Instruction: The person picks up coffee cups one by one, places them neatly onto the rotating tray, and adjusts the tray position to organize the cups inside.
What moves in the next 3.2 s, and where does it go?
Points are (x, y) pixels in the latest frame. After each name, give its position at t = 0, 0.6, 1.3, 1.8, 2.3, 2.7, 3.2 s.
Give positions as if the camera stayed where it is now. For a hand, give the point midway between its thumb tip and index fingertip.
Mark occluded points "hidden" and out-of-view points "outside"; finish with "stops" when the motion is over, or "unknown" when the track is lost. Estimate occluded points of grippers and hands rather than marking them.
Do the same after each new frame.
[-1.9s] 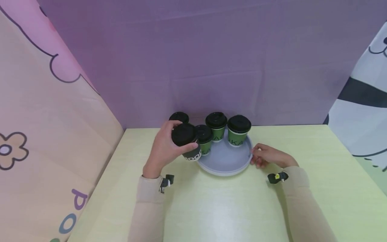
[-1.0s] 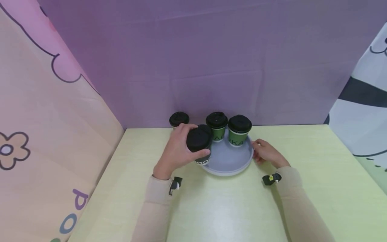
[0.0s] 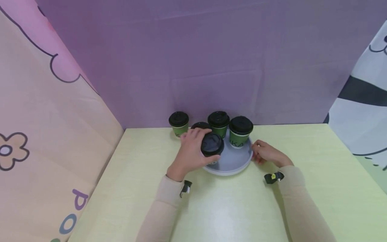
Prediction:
black coffee cup with lid: (212, 148) (220, 150) stops
left hand: (216, 143) (223, 146) (225, 145) (225, 146) (224, 146) (223, 146) (209, 136)

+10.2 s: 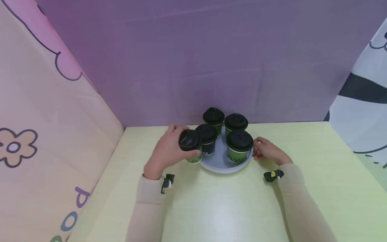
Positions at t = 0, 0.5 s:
green coffee cup with black lid: (191, 145) (201, 150)
left hand: (195, 141) (205, 145)

